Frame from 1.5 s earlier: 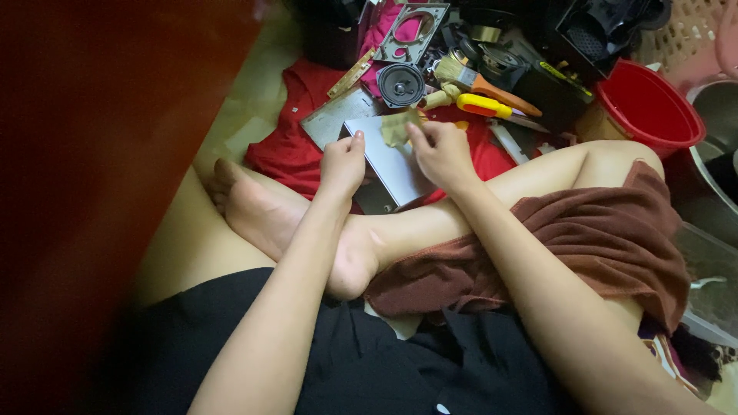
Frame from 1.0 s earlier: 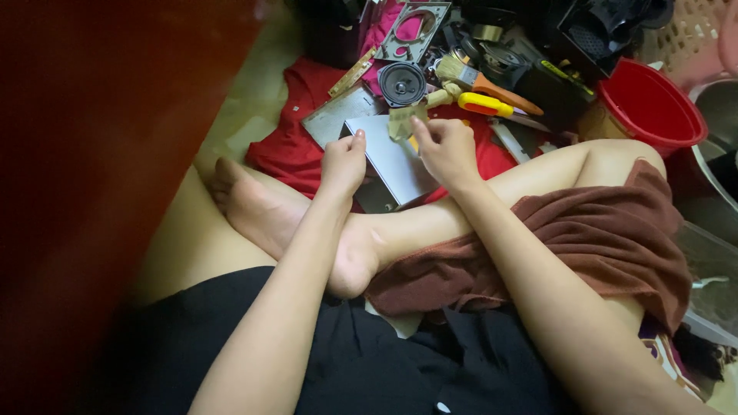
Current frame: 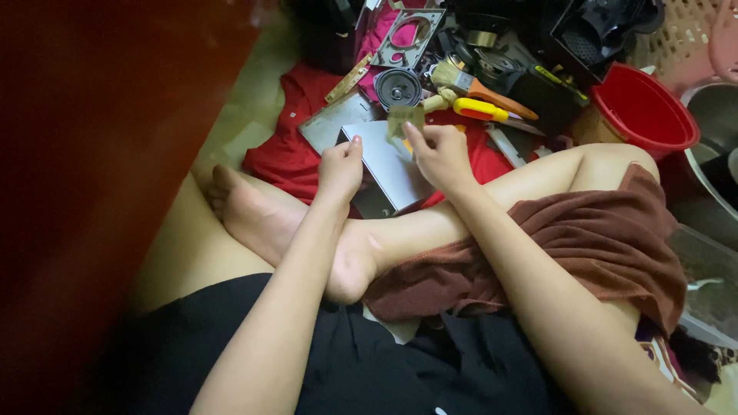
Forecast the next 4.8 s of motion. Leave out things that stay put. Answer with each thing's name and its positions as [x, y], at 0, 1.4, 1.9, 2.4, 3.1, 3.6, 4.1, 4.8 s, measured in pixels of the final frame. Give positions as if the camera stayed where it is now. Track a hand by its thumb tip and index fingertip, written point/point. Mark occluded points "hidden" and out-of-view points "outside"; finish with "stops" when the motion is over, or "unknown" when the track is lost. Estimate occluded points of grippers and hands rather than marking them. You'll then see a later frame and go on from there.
piece of sandpaper: [404, 122] [379, 140] [389, 132] [390, 149] [383, 170] [388, 122] [396, 118] [382, 127]
right hand: [405, 128]/[413, 157] [389, 139]/[403, 172] [399, 136]/[408, 163] [398, 151]/[409, 174] [394, 176]/[403, 194] [397, 123]/[411, 148] [407, 120]/[412, 142] [393, 125]/[404, 148]

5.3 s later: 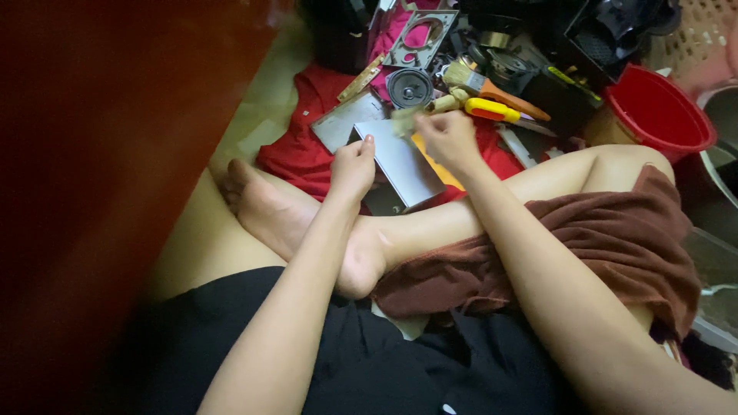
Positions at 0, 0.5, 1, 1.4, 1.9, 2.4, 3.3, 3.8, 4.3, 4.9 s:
piece of sandpaper: [407, 120] [411, 120] [401, 127] [407, 119] [404, 118] [419, 118] [426, 167] [431, 173] [436, 174] [438, 179]
right hand: [421, 119]/[425, 142] [420, 120]/[426, 147] [410, 132]/[415, 150] [417, 120]/[422, 146] [410, 121]/[420, 148] [426, 119]/[438, 147] [438, 175]/[456, 191] [440, 182]/[454, 197] [445, 185]/[451, 198] [451, 187]/[456, 196]

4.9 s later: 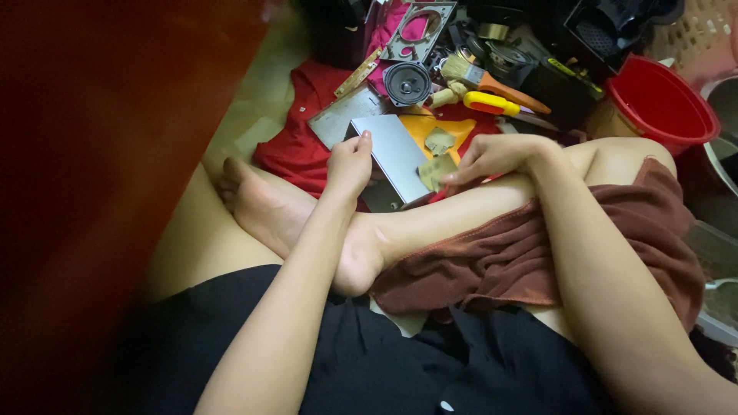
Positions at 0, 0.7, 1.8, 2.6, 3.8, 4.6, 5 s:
silver speaker housing: [394, 163] [394, 163] [394, 164] [392, 164] [407, 142] [425, 153] [405, 160]
piece of sandpaper: [437, 173] [435, 175] [444, 175] [437, 179] [459, 99] [470, 102] [464, 103]
left hand: [366, 135]/[374, 144] [367, 135]/[374, 143] [368, 137]/[378, 150] [368, 137]/[372, 146] [369, 130]/[375, 156] [385, 130]/[384, 134] [351, 126]/[350, 136]
right hand: [450, 181]/[456, 190] [451, 185]/[455, 192] [459, 186]/[467, 194] [448, 187]/[456, 197] [470, 102]/[469, 131] [476, 105]/[473, 124] [473, 105]/[472, 135]

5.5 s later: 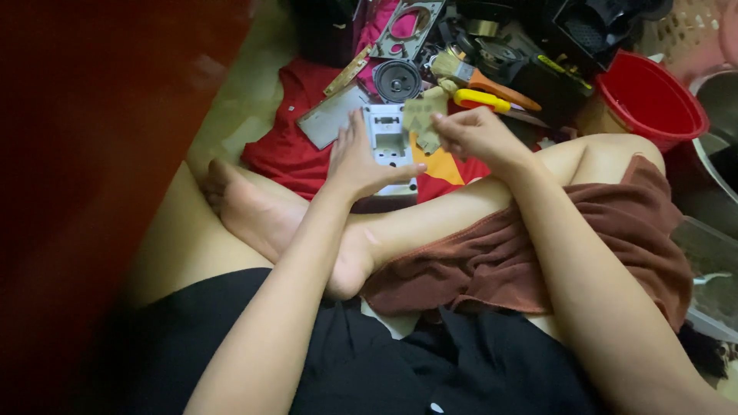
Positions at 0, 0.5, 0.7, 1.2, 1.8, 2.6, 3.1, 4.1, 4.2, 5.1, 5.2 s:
piece of sandpaper: [423, 114] [423, 120] [421, 118] [410, 128] [413, 120] [425, 110] [419, 111] [421, 109] [411, 118] [413, 112] [414, 112]
left hand: [424, 164]/[356, 109] [423, 182]/[372, 112] [421, 190]/[372, 111] [416, 203]/[368, 114] [414, 203]/[369, 114] [422, 175]/[387, 111] [416, 155]/[388, 114] stops
right hand: [432, 116]/[443, 149] [432, 119]/[445, 148] [431, 117]/[443, 149] [419, 129]/[437, 160] [421, 120]/[437, 154] [429, 112]/[441, 143] [425, 116]/[437, 146] [427, 114]/[439, 147] [417, 122]/[430, 154] [423, 118]/[431, 149] [423, 116]/[433, 148]

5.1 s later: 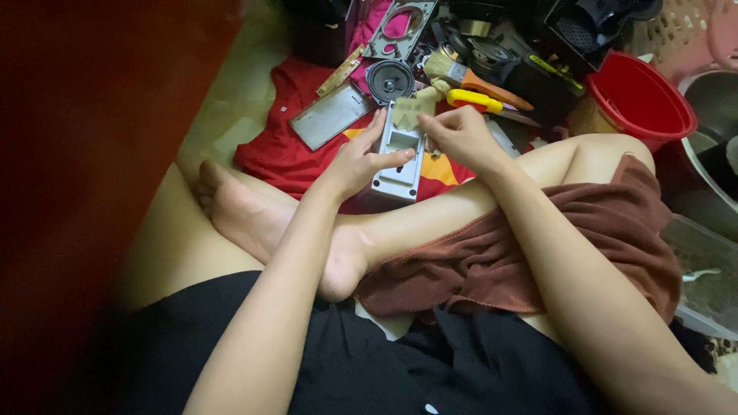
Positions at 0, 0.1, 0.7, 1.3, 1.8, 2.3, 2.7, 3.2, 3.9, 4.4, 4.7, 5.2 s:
silver speaker housing: [397, 156] [397, 156] [398, 156] [398, 157] [406, 145] stops
piece of sandpaper: [412, 112] [412, 112] [416, 108] [412, 117] [407, 126] [411, 126] [421, 125] [410, 133] [409, 144] [413, 136] [411, 139] [404, 148]
left hand: [413, 154]/[387, 115] [414, 154]/[387, 115] [414, 153]/[386, 114] [417, 155]/[387, 113] [434, 184]/[390, 113] [426, 194]/[387, 116] [411, 195]/[385, 118] stops
right hand: [421, 118]/[429, 149] [421, 116]/[431, 149] [425, 117]/[434, 148] [421, 121]/[432, 155] [417, 136]/[430, 164] [415, 141]/[428, 167] [423, 134]/[434, 165] [416, 149]/[429, 174] [414, 155]/[426, 180] [418, 149]/[428, 176] [413, 152]/[424, 175] [412, 160]/[425, 186]

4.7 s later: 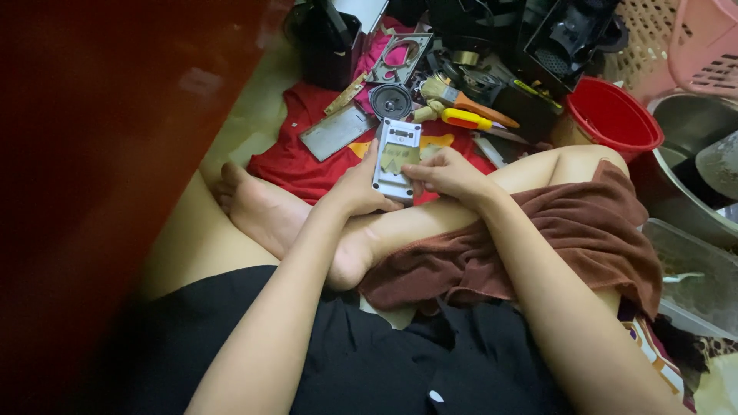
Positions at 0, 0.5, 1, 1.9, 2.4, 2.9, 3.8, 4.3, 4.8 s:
piece of sandpaper: [399, 159] [393, 167] [396, 162] [394, 166] [399, 160] [399, 159] [400, 159] [397, 152] [376, 159]
left hand: [401, 210]/[378, 142] [400, 210]/[376, 143] [400, 210]/[377, 142] [399, 210]/[376, 142] [399, 208]/[376, 143] [400, 209]/[376, 141] [401, 208]/[377, 141] [388, 133]/[363, 146] [379, 144]/[370, 170]
right hand: [401, 170]/[412, 192] [400, 177]/[412, 200] [402, 173]/[416, 197] [402, 180]/[415, 201] [402, 172]/[417, 194] [403, 173]/[417, 194] [405, 168]/[420, 194] [399, 169]/[412, 193] [413, 149]/[423, 177]

